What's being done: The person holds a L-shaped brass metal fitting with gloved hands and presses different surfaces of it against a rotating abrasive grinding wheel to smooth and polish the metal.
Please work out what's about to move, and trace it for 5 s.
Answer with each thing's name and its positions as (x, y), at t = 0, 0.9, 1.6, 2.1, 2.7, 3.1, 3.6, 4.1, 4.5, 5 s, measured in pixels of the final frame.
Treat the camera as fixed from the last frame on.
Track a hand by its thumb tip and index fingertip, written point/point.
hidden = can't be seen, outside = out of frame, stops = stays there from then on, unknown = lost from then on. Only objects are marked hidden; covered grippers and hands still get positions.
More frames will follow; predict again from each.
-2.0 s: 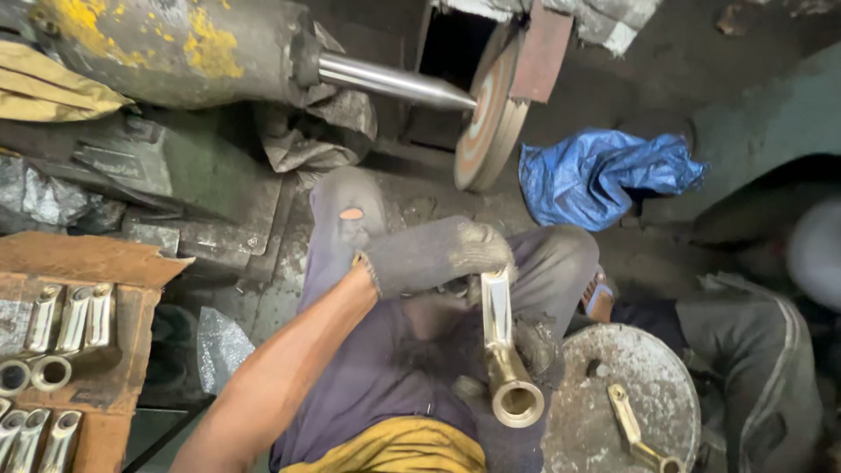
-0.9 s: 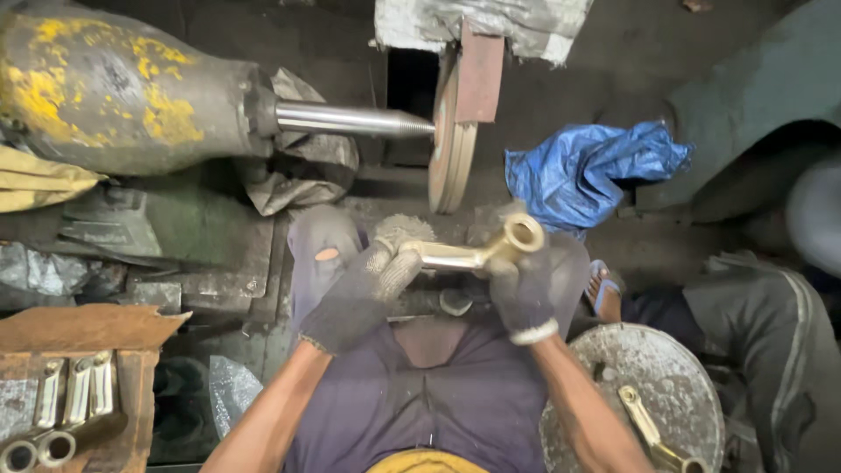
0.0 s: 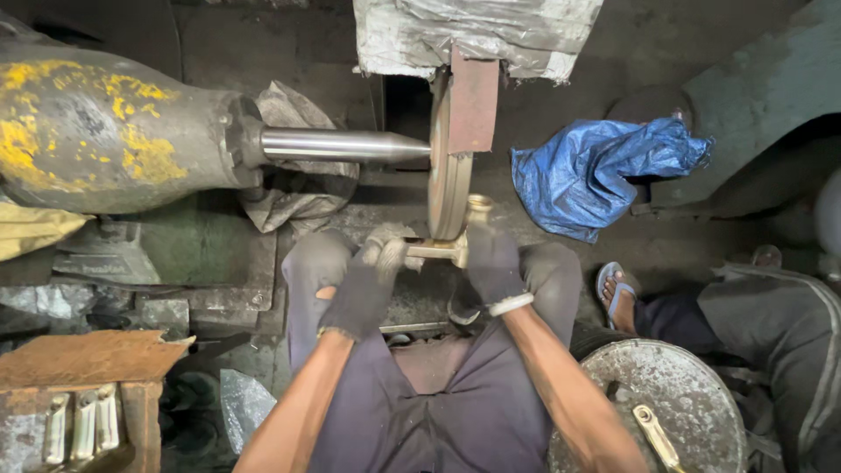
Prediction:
L-shaped brass fitting: (453, 247) (478, 268) (175, 440) outside (27, 452) stops
L-shaped brass fitting: (661, 444) hidden hidden hidden hidden (591, 378) (635, 432) (499, 354) (357, 292) (383, 264)
small dark lump of polishing compound: (616, 392) (616, 392) (616, 392) (616, 392) (616, 392) (616, 392) (616, 392) (616, 392) (625, 390) (637, 387)
left hand: (398, 245)/(400, 238) (412, 261)/(423, 250) outside/(174, 450) outside (11, 469)/(12, 440) (456, 335)/(471, 311) (594, 338)/(593, 321) (527, 375)/(545, 357) (381, 294)/(396, 301) (398, 257)/(400, 257)
right hand: (471, 231)/(472, 217) (485, 268)/(474, 249) (401, 309)/(395, 289) (411, 307)/(407, 284) (438, 333)/(440, 303) (603, 412)/(642, 377) outside/(711, 470) (573, 428)/(579, 404) (645, 399)/(648, 391) (638, 397)/(642, 389)

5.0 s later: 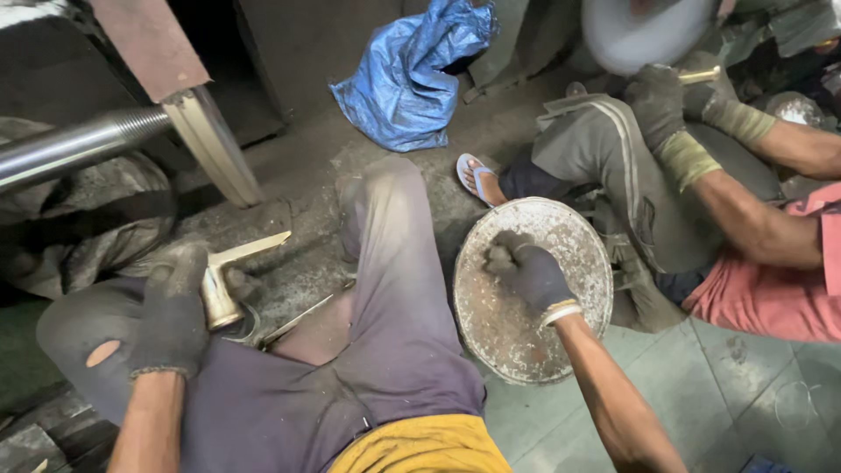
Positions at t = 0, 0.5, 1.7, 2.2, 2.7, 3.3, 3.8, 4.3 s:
L-shaped brass fitting: (223, 269) (225, 266) (166, 296) (201, 338) (188, 317) (201, 269) (203, 266) (209, 257)
small dark lump of polishing compound: (497, 256) (310, 248) hidden hidden (497, 285) stops
left hand: (196, 253)/(208, 253) (189, 261)/(194, 247) (137, 281)/(132, 266) (151, 332)/(173, 295) (111, 327)/(163, 302) (141, 262)/(182, 262) (140, 261)/(179, 257) (157, 253)/(198, 256)
right hand: (496, 264)/(498, 256) (324, 251)/(314, 244) (393, 219)/(397, 200) (449, 269)/(455, 252) (283, 267)/(271, 254) (263, 239)/(254, 242) (266, 234)/(263, 245) (272, 227)/(271, 240)

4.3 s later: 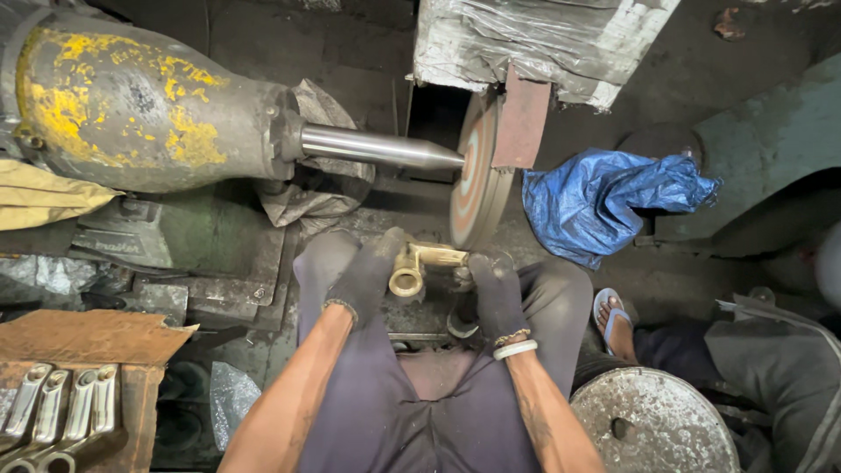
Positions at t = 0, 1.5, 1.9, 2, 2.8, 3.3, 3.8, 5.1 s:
L-shaped brass fitting: (420, 259) (455, 263) (454, 264) (457, 264) (465, 367) (471, 390) (477, 389) (522, 362)
left hand: (398, 238)/(415, 254) (431, 234)/(440, 252) (434, 233)/(444, 252) (434, 235)/(444, 254) (435, 362)/(459, 342) (441, 394)/(462, 361) (448, 413)/(462, 359) (452, 331)/(468, 323)
right hand: (476, 263)/(465, 271) (505, 266)/(490, 262) (506, 277)/(498, 265) (509, 275)/(499, 273) (561, 375)/(554, 356) (567, 389)/(559, 369) (572, 378)/(563, 354) (580, 330)/(560, 313)

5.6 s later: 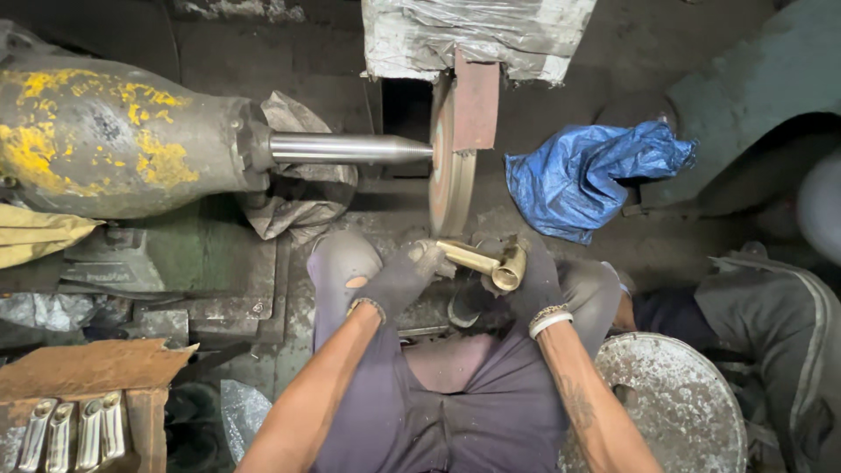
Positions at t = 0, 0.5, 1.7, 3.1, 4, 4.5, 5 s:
L-shaped brass fitting: (489, 264) (488, 259) (471, 248) (448, 244) (441, 249) (493, 391) (506, 405)
left hand: (438, 251)/(449, 253) (438, 245)/(445, 255) (425, 234)/(436, 242) (404, 234)/(401, 236) (393, 244)/(406, 258) (435, 330)/(458, 320) (445, 340)/(465, 317)
right hand: (526, 237)/(507, 245) (529, 229)/(507, 237) (483, 230)/(480, 231) (480, 210)/(458, 213) (473, 223)/(455, 221) (551, 381)/(545, 341) (567, 395)/(558, 358)

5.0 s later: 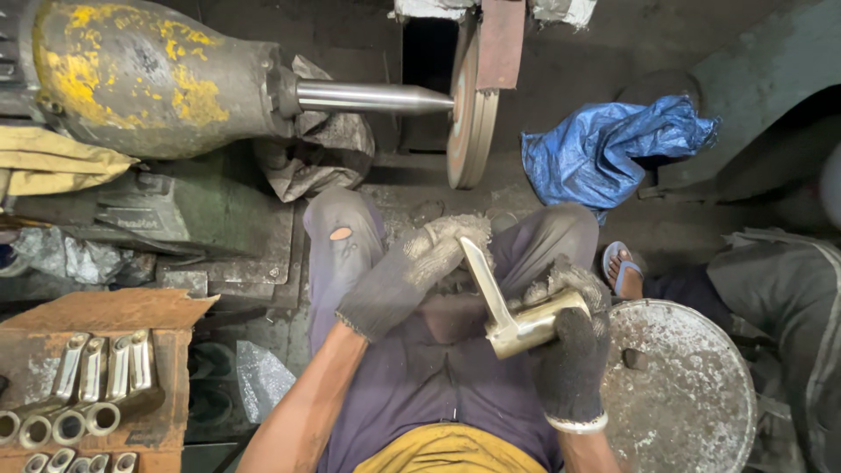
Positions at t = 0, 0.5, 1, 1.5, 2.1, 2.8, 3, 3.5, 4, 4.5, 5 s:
L-shaped brass fitting: (513, 319) (520, 266) (503, 214) (467, 211) (497, 218) (478, 210) (473, 205) (447, 200) (476, 313) (484, 322) (473, 257)
left hand: (456, 254)/(477, 237) (457, 233)/(477, 227) (449, 200)/(460, 202) (420, 193)/(431, 197) (451, 200)/(462, 210) (436, 194)/(450, 203) (429, 194)/(437, 205) (404, 190)/(416, 205) (448, 236)/(472, 224) (467, 242)/(491, 231) (464, 245)/(476, 213)
right hand: (572, 310)/(565, 282) (563, 230)/(554, 213) (509, 203)/(516, 195) (504, 185)/(487, 182) (538, 191)/(520, 195) (506, 185)/(494, 193) (485, 197)/(488, 191) (460, 193)/(456, 194) (523, 317)/(524, 287) (538, 326)/(533, 300) (528, 237)/(505, 236)

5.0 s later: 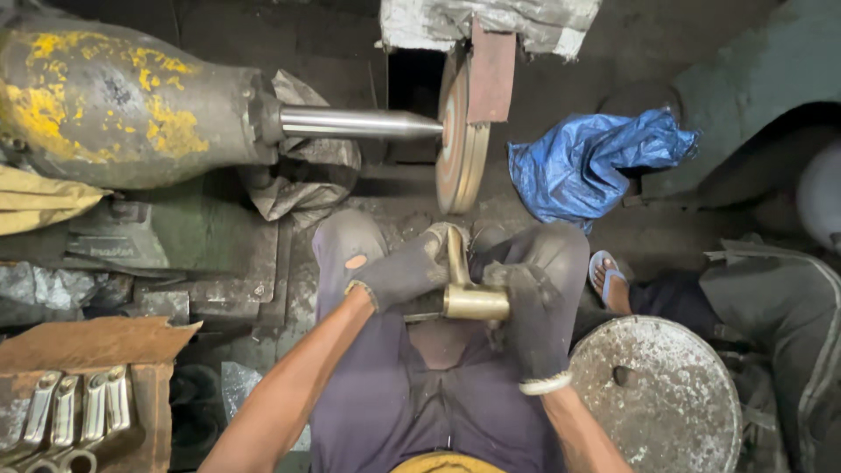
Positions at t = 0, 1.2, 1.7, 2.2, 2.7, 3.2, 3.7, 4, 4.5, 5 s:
L-shaped brass fitting: (465, 290) (462, 238) (460, 234) (461, 236) (460, 235) (470, 312) (486, 381) (490, 383) (491, 368) (482, 353)
left hand: (456, 277)/(466, 242) (444, 246)/(442, 230) (448, 244)/(442, 230) (453, 241)/(443, 221) (447, 247)/(440, 229) (465, 282)/(469, 258) (497, 329)/(493, 309) (490, 321)/(501, 289) (475, 391)/(473, 326) (474, 375)/(467, 350)
right hand: (521, 272)/(497, 269) (491, 202)/(476, 218) (485, 194)/(471, 213) (480, 217)/(470, 217) (480, 202)/(464, 214) (518, 298)/(499, 294) (546, 392)/(533, 374) (560, 381)/(539, 365) (558, 411)/(534, 349) (519, 388)/(523, 322)

